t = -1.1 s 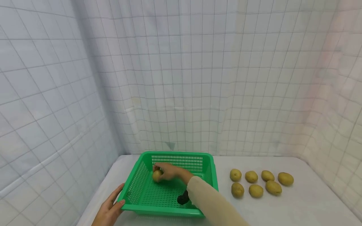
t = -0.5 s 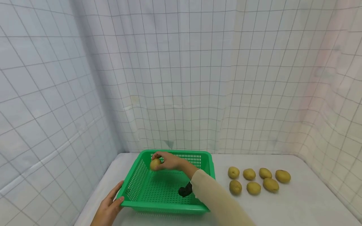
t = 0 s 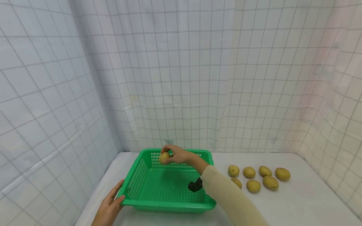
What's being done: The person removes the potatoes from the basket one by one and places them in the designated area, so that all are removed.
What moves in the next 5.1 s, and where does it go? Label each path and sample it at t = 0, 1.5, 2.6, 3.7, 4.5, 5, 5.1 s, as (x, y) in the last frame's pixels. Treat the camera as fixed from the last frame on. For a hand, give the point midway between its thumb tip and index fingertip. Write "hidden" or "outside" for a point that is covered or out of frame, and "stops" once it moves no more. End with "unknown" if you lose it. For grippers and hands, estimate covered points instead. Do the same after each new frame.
small yellow potato: (165, 158) (188, 158) (212, 156) (226, 159) (241, 164) (252, 167) (254, 168)
right hand: (156, 158) (180, 158) (203, 155) (217, 158) (232, 162) (243, 165) (245, 166)

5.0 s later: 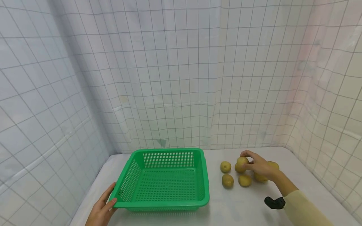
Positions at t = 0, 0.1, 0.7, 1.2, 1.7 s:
small yellow potato: (243, 163) (245, 163) (260, 166) (272, 169) (280, 176)
right hand: (234, 162) (237, 162) (251, 165) (262, 168) (271, 174)

